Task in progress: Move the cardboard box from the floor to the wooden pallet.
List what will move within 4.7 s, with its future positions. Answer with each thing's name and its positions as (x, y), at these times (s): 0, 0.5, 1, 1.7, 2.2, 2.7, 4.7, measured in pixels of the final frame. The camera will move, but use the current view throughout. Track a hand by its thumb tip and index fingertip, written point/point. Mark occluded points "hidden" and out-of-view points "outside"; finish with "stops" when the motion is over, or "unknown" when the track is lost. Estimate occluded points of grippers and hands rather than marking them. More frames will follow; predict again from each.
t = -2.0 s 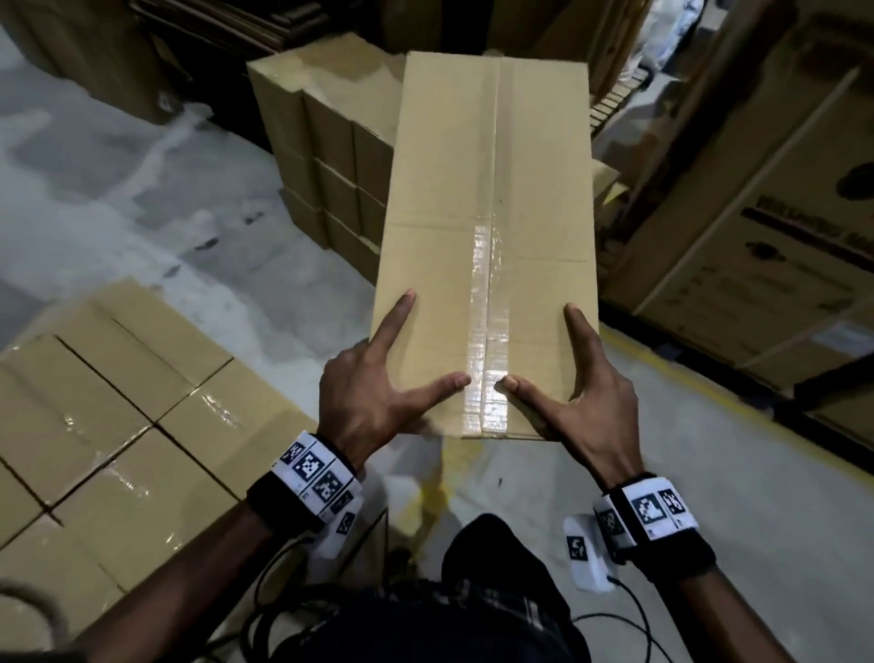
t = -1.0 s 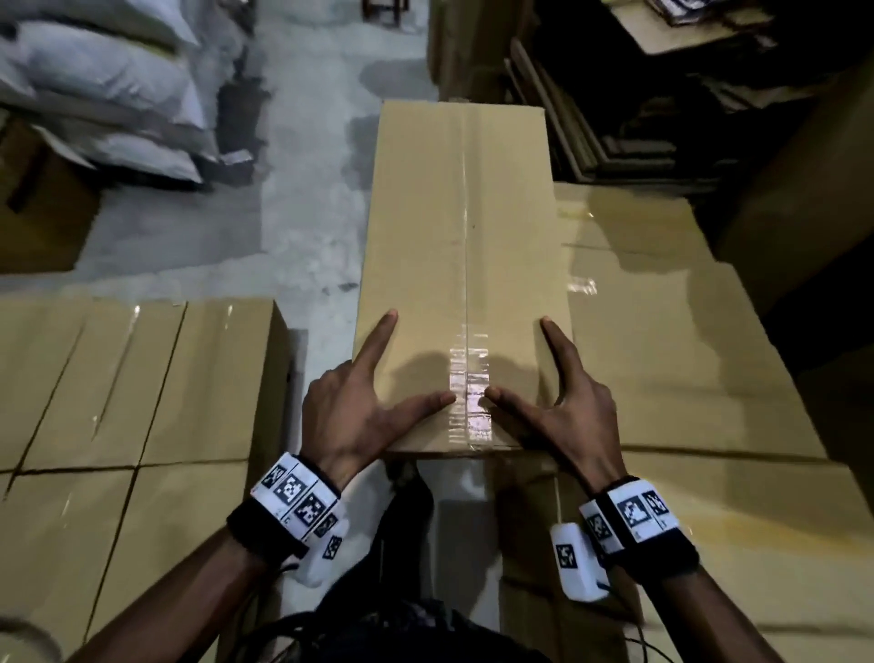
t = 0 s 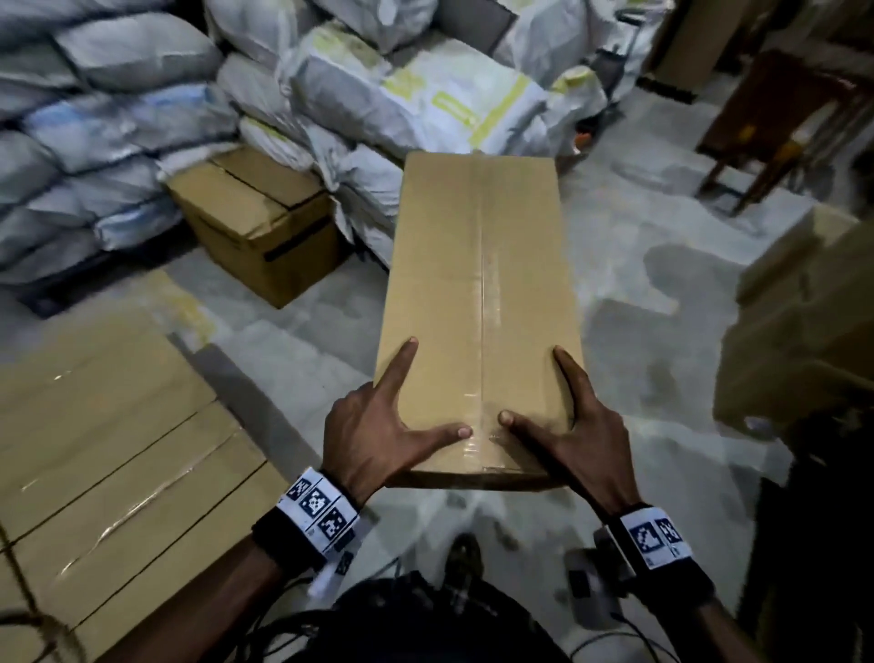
taped brown cardboard box: (481, 314) (316, 132) (161, 68) outside outside outside (47, 294)
left hand: (469, 422)/(410, 333) (354, 225)/(285, 191) (213, 134)/(143, 124) (55, 108)/outside (23, 156)/outside (56, 210)/(34, 249) (153, 279)/(128, 311)
right hand: (508, 414)/(556, 346) (370, 208)/(384, 165) (225, 119)/(225, 85) (54, 94)/(34, 81) (18, 150)/outside (52, 209)/(30, 218) (131, 257)/(88, 276)

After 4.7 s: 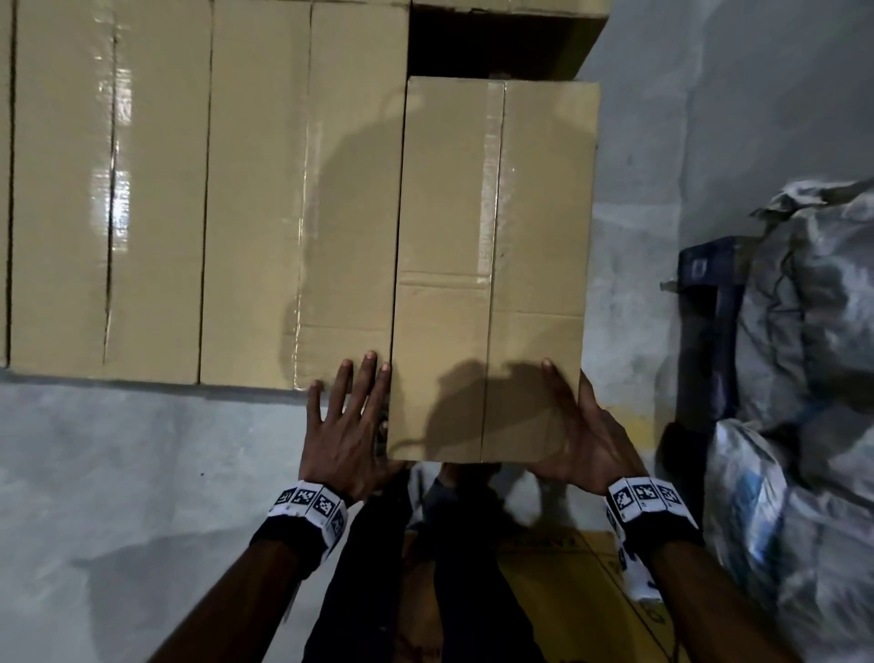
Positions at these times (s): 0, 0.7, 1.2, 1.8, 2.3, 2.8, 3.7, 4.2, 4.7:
taped brown cardboard box: (493, 271) (495, 228) (497, 215) (496, 209) (500, 210) (482, 161) (482, 161) (482, 161) hidden
left hand: (415, 465)/(378, 369) (391, 419)/(391, 331) (384, 411)/(394, 322) (387, 415)/(398, 321) (398, 402)/(399, 318) (408, 524)/(383, 420) unknown
right hand: (525, 474)/(549, 364) (531, 428)/(550, 313) (530, 417)/(551, 297) (533, 412)/(552, 293) (528, 425)/(562, 309) (600, 497)/(671, 387) unknown

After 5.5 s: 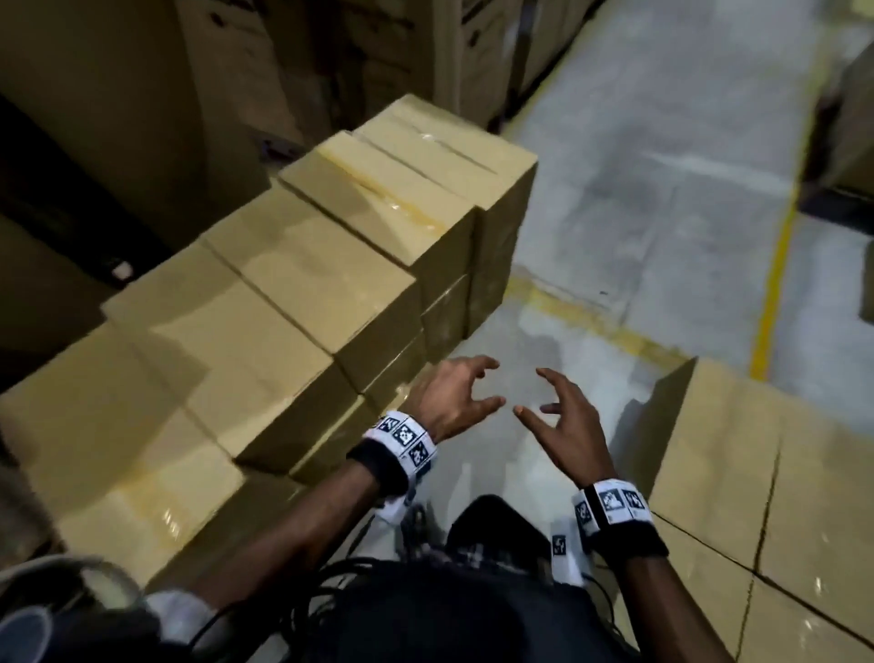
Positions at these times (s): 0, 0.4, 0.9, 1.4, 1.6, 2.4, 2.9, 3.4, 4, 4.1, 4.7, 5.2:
left hand: (507, 400)/(497, 365) (616, 248)/(616, 224) (790, 142)/(792, 129) outside outside outside outside outside outside outside outside outside
right hand: (517, 411)/(537, 373) (626, 280)/(651, 263) (785, 166)/(816, 155) outside outside outside outside outside outside outside outside outside

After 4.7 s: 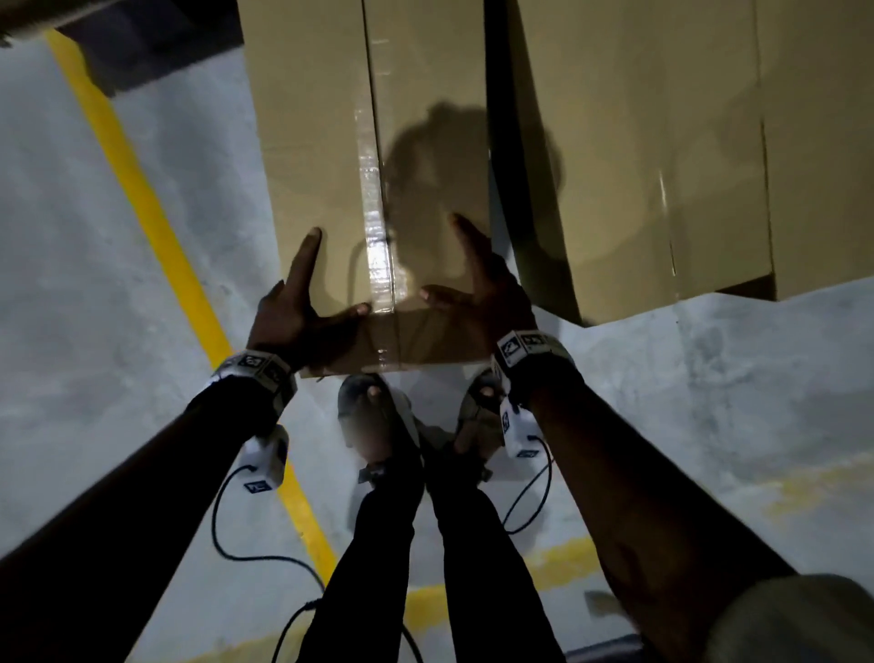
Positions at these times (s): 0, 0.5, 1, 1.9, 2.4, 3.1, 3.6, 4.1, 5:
taped brown cardboard box: (371, 164) (380, 148) outside hidden hidden outside outside outside outside
left hand: (365, 303)/(311, 226) (371, 327)/(288, 225) unknown
right hand: (427, 288)/(461, 217) (421, 300)/(486, 209) unknown

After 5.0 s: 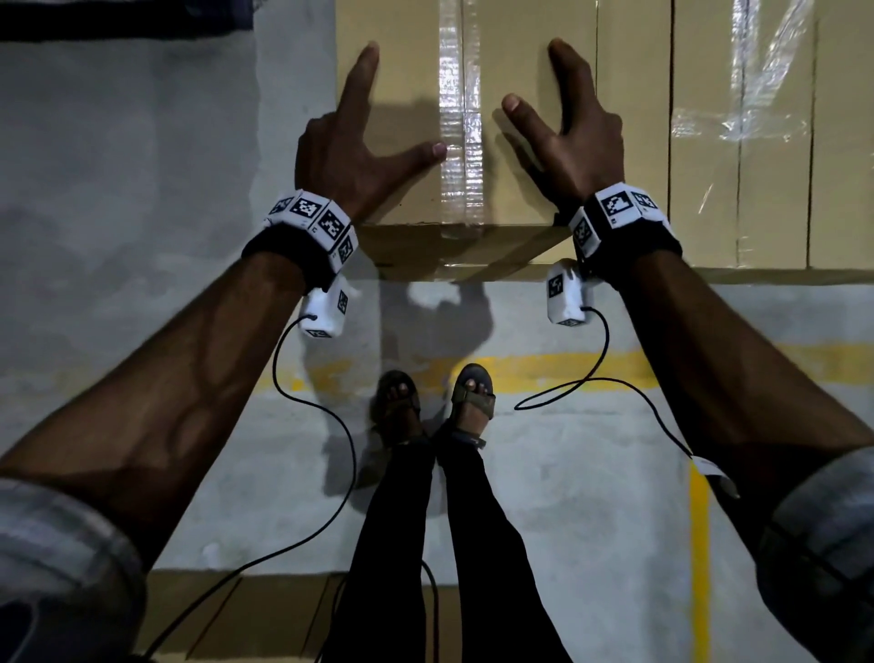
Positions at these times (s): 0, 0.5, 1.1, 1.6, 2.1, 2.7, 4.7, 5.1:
taped brown cardboard box: (462, 96) (462, 88) (464, 89) (461, 84) (463, 98) (449, 131) (459, 121) (459, 122)
left hand: (441, 140)/(361, 46) (439, 141)/(362, 48) (438, 148)/(364, 58) (435, 148)/(358, 56) (339, 230)/(362, 246) (372, 241)/(387, 237) (351, 230)/(369, 215) unknown
right hand: (513, 96)/(561, 45) (509, 100)/(560, 46) (507, 109)/(559, 52) (510, 118)/(565, 54) (590, 211)/(579, 205) (560, 254)/(515, 262) (550, 208)/(556, 201) unknown

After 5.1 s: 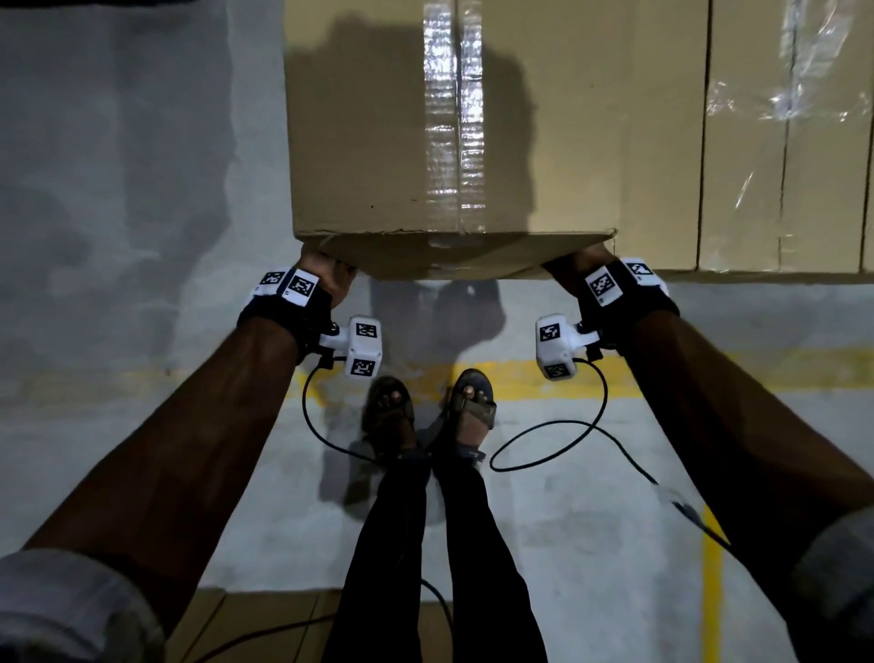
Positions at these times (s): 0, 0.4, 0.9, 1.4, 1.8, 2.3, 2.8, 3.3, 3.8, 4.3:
taped brown cardboard box: (452, 98) (452, 100) (453, 102) (457, 84) (453, 47) outside outside outside hidden hidden

